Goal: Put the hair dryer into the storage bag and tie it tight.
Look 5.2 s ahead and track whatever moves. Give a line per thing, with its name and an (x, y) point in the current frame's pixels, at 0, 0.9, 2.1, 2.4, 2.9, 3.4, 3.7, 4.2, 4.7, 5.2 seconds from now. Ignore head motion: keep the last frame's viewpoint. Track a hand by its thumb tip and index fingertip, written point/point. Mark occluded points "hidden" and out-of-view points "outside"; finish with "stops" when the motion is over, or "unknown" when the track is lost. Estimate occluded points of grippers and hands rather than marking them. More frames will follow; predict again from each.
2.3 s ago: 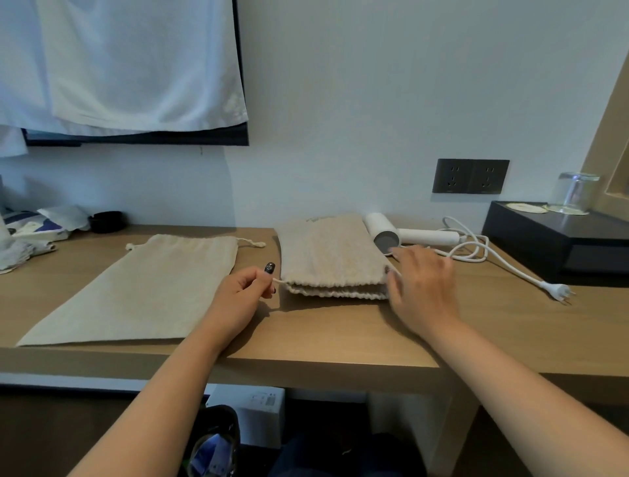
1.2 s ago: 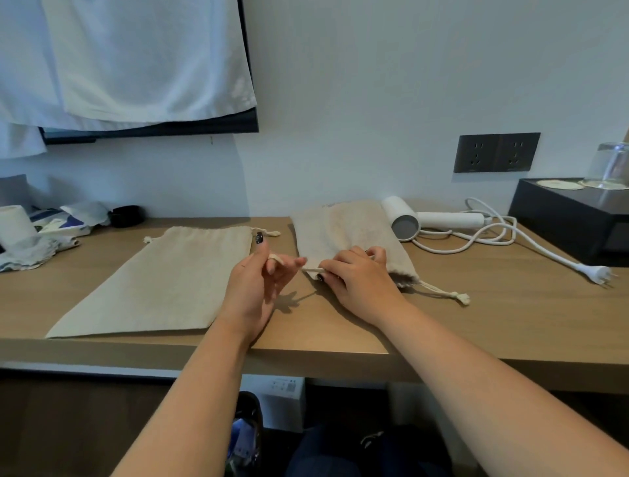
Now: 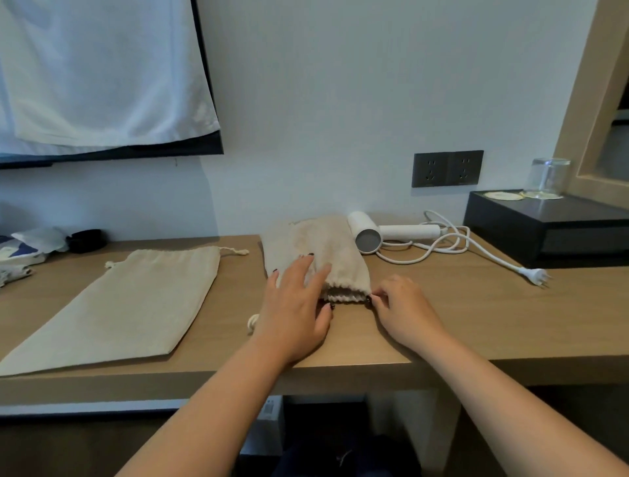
filled beige drawstring bag: (318, 250) (319, 250) (314, 250) (316, 250) (323, 249) (328, 258) (317, 259) (311, 256) (310, 256) (316, 251)
left hand: (329, 305)/(327, 265) (351, 284)/(356, 279) (350, 293)/(355, 281) (345, 293)/(356, 280) (358, 295)/(370, 287) (327, 307)/(316, 266) (320, 311)/(315, 311) (307, 298)/(306, 317) (291, 293)/(294, 318) (364, 302)/(375, 270)
right hand: (372, 292)/(370, 295) (427, 275)/(424, 294) (407, 282)/(407, 294) (368, 284)/(369, 299) (376, 288)/(384, 320) (397, 295)/(397, 325) (357, 320)/(342, 289) (320, 304)/(327, 308) (338, 302)/(336, 281) (385, 296)/(378, 286)

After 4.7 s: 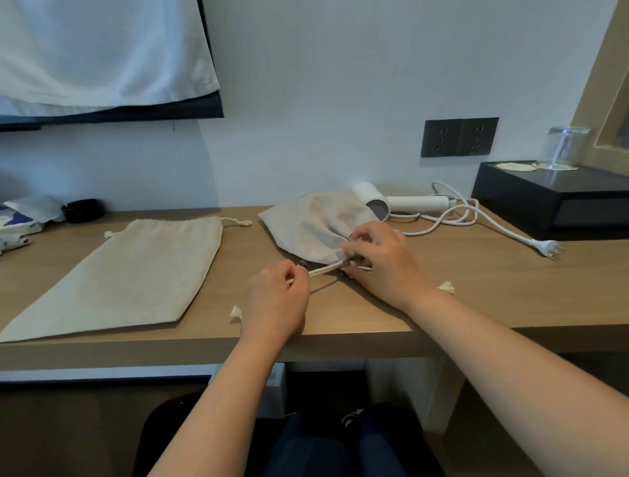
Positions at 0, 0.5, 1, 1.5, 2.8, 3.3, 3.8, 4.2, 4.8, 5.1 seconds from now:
filled beige drawstring bag: (318, 224) (323, 220) (326, 222) (327, 219) (341, 263) (338, 263) (341, 270) stops
left hand: (299, 262)/(302, 286) (372, 272)/(384, 240) (380, 270)/(387, 264) (379, 273)/(378, 273) (381, 381)/(395, 387) (358, 377)/(359, 384) (375, 389)/(378, 392) (360, 390)/(375, 393) (350, 383)/(354, 368) (361, 390)/(371, 373)
right hand: (346, 271)/(344, 251) (394, 266)/(387, 256) (412, 265)/(418, 297) (412, 285)/(422, 324) (393, 452)/(390, 371) (416, 445)/(409, 449) (400, 341)/(388, 332) (368, 355)/(346, 357) (403, 362)/(376, 331) (434, 361)/(417, 348)

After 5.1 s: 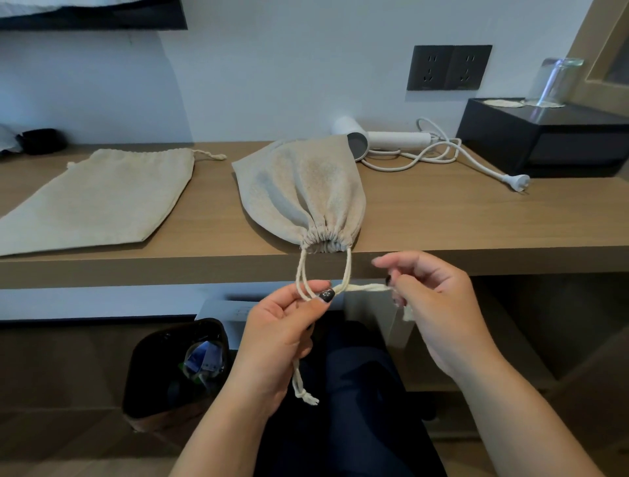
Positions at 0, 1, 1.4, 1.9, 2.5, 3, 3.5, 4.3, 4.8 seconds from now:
filled beige drawstring bag: (303, 190) (302, 189) (304, 189) (309, 201) (306, 201) (308, 189) (316, 188) (302, 191) (302, 190)
left hand: (321, 302)/(331, 287) (305, 268)/(318, 274) (307, 261)/(314, 269) (292, 268)/(302, 282) (287, 265)/(293, 291) (266, 227)/(306, 238) (314, 212)/(333, 230) (353, 243)/(365, 263) (307, 236)/(326, 254)
right hand: (392, 276)/(375, 262) (326, 276)/(323, 249) (337, 266)/(332, 274) (378, 283)/(370, 289) (362, 266)/(350, 282) (392, 261)/(379, 276) (422, 263)/(407, 271) (349, 121)/(319, 144) (337, 240)/(323, 235)

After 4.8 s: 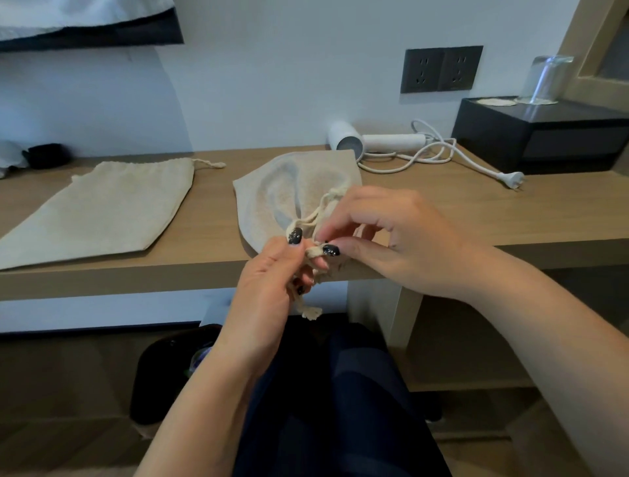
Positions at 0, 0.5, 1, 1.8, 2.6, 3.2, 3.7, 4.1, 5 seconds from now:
filled beige drawstring bag: (295, 195) (301, 193) (310, 199) (308, 199) (301, 203) (300, 207) (300, 207) (308, 211) (308, 197)
left hand: (302, 239)/(321, 256) (309, 241)/(319, 250) (317, 260)/(322, 246) (302, 273)/(300, 264) (294, 277)/(285, 274) (300, 281)/(291, 279) (286, 282)/(290, 271) (273, 263)/(277, 267) (292, 182)/(281, 193)
right hand: (330, 242)/(317, 238) (348, 240)/(345, 248) (342, 259)/(344, 250) (315, 279)/(305, 265) (321, 269)/(327, 266) (316, 278)/(316, 271) (343, 258)/(336, 260) (366, 260)/(367, 262) (316, 182)/(318, 183)

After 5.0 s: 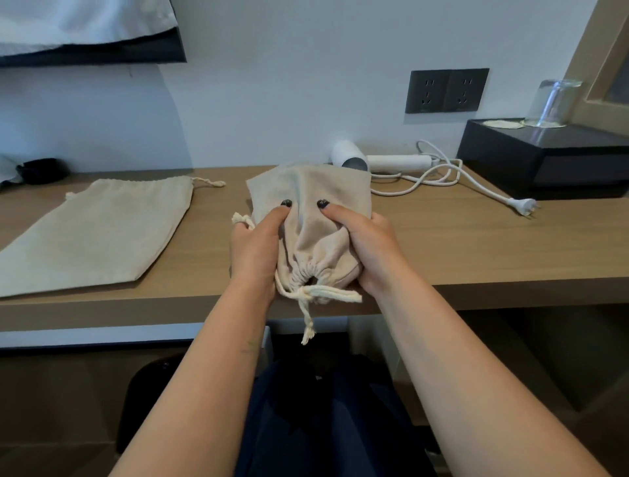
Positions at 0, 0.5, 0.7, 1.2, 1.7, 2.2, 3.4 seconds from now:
filled beige drawstring bag: (312, 224) (325, 216) (358, 241) (574, 403) outside (501, 438) (432, 341)
left hand: (295, 210)/(283, 219) (301, 207)/(281, 188) (332, 230)/(313, 203) (540, 391)/(465, 306) (588, 467)/(553, 407) (468, 425)/(474, 420) (423, 375)/(406, 351)
right hand: (320, 210)/(322, 210) (326, 220)/(343, 200) (362, 250)/(381, 223) (598, 450)/(580, 384) outside/(606, 470) (512, 431)/(522, 419) (432, 333)/(435, 329)

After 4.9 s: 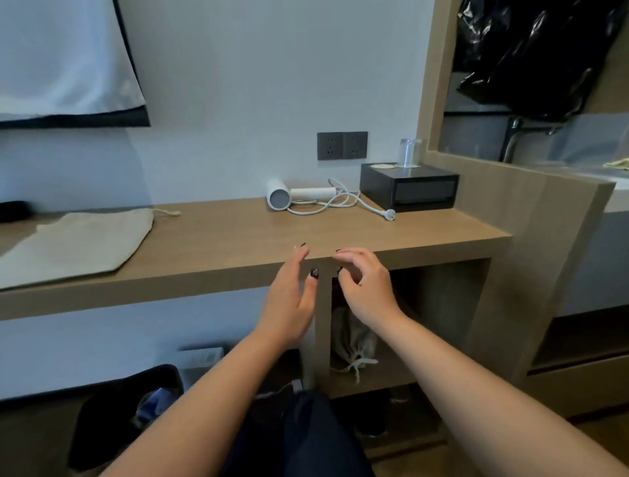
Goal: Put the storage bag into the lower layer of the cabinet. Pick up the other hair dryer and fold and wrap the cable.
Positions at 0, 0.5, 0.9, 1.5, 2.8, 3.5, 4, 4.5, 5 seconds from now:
white folding hair dryer with cord: (291, 195) (291, 195) (291, 195) (292, 195) (237, 181) (226, 169) (222, 171) (241, 178) (272, 180)
left hand: (311, 275)/(306, 244) (269, 231)/(251, 216) (266, 217)/(247, 195) (256, 209)/(234, 189) (232, 185)/(225, 183) (218, 160)/(223, 164) (219, 159)/(226, 161) (227, 173)/(232, 175) (242, 180)/(262, 192)
right hand: (343, 270)/(331, 258) (307, 224)/(309, 212) (302, 209)/(302, 195) (297, 200)/(296, 190) (262, 189)/(280, 193) (250, 170)/(271, 190) (241, 173)/(249, 193) (266, 162)/(271, 172) (323, 146)/(302, 151)

